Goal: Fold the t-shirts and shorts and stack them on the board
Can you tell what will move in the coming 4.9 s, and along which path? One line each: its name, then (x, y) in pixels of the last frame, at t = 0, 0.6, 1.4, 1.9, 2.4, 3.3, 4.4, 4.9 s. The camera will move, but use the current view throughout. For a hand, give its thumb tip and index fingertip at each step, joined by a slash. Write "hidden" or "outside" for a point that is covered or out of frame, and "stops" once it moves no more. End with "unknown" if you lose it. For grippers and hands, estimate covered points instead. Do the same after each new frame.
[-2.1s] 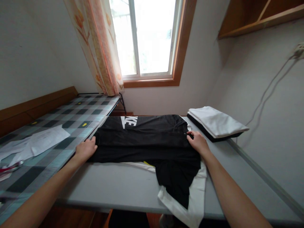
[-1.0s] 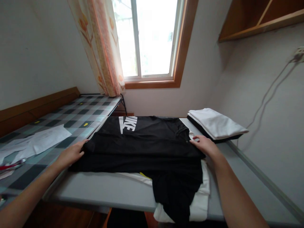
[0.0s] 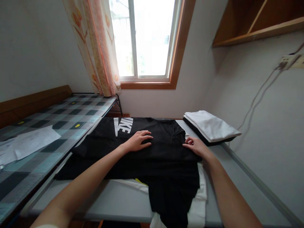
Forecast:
left hand: (150, 145)/(153, 139) (151, 146)/(154, 139) (150, 147)/(154, 139) (150, 147)/(154, 139) (149, 146)/(154, 139) (150, 146)/(154, 139) (148, 142)/(150, 138) (146, 138)/(147, 132)
right hand: (183, 144)/(186, 145) (181, 126)/(180, 126) (169, 116)/(171, 118) (168, 119)/(168, 121) (169, 115)/(167, 109) (169, 119)/(168, 118) (164, 125)/(162, 124) (170, 127)/(174, 123)

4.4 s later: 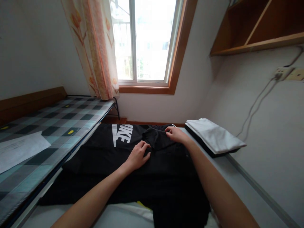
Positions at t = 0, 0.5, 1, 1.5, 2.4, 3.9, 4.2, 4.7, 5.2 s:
left hand: (149, 153)/(151, 148) (147, 148)/(148, 142) (150, 130)/(148, 127) (149, 131)/(148, 126) (144, 136)/(148, 134) (150, 133)/(152, 130) stops
right hand: (166, 134)/(164, 133) (171, 135)/(175, 131) (174, 132)/(176, 126) (176, 134)/(176, 130) (158, 146)/(156, 142) (175, 136)/(174, 133) (177, 133)/(175, 131) stops

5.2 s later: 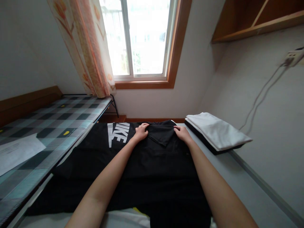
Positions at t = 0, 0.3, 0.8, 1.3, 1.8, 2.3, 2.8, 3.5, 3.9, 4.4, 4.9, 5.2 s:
left hand: (147, 131)/(150, 125) (154, 138)/(156, 135) (155, 141)/(158, 141) (158, 138)/(159, 139) (159, 141)/(158, 141) (157, 138)/(159, 134) (157, 138)/(158, 129) (156, 135)/(154, 127) (152, 132)/(151, 126) (152, 132)/(152, 126) (151, 131)/(151, 124) (151, 131)/(151, 123)
right hand: (175, 129)/(172, 126) (173, 130)/(171, 129) (174, 130)/(172, 128) (175, 130)/(173, 123) (168, 129)/(169, 130) (160, 137)/(161, 136) (165, 133)/(166, 130) (160, 135)/(164, 127) (160, 135)/(164, 127) unknown

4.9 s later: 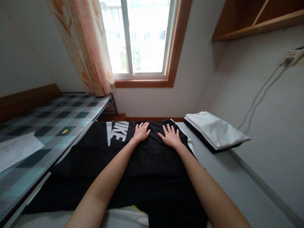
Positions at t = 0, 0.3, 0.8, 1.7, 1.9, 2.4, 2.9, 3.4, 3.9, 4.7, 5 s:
black Nike shorts: (130, 147) (130, 147) (130, 147) (130, 147) (130, 147) (130, 147) (131, 146) (132, 146) (130, 146) (130, 154) (130, 154)
left hand: (150, 130)/(150, 123) (150, 129)/(150, 122) (148, 126)/(149, 123) (151, 130)/(152, 126) (149, 127)/(149, 125) (134, 125)/(136, 121) (119, 123)/(120, 122) (97, 126)/(99, 124) (92, 129)/(92, 128) (68, 147)/(77, 145) (68, 150)/(78, 148)

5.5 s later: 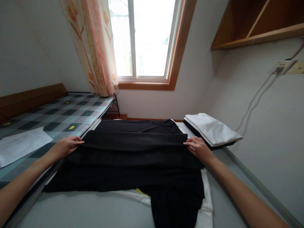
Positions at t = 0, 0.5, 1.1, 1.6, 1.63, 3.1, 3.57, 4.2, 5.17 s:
left hand: (77, 145)/(85, 144) (109, 149)/(119, 143) (153, 148)/(158, 146) (153, 149)/(155, 147) (153, 149)/(155, 148) (154, 152)/(156, 151) (153, 148)/(153, 149) (148, 145)/(148, 136) (115, 131)/(114, 128)
right hand: (187, 146)/(183, 145) (185, 145)/(180, 139) (185, 144)/(182, 143) (187, 144)/(185, 144) (187, 144)/(185, 144) (185, 143)/(179, 142) (178, 147)/(176, 148) (166, 143)/(163, 140) (175, 139)/(176, 134)

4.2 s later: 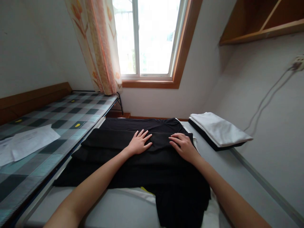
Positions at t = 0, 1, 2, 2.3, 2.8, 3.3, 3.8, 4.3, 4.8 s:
black Nike shorts: (138, 146) (138, 146) (138, 147) (138, 146) (139, 143) (140, 135) stops
left hand: (152, 144)/(152, 135) (119, 130)/(119, 126) unknown
right hand: (171, 142)/(168, 139) (179, 139)/(180, 133) (185, 138)/(189, 140) (189, 136)/(190, 136) (190, 133)/(191, 131) (182, 123)/(185, 122) (157, 131)/(157, 127) (171, 130)/(173, 126) (172, 130)/(174, 126)

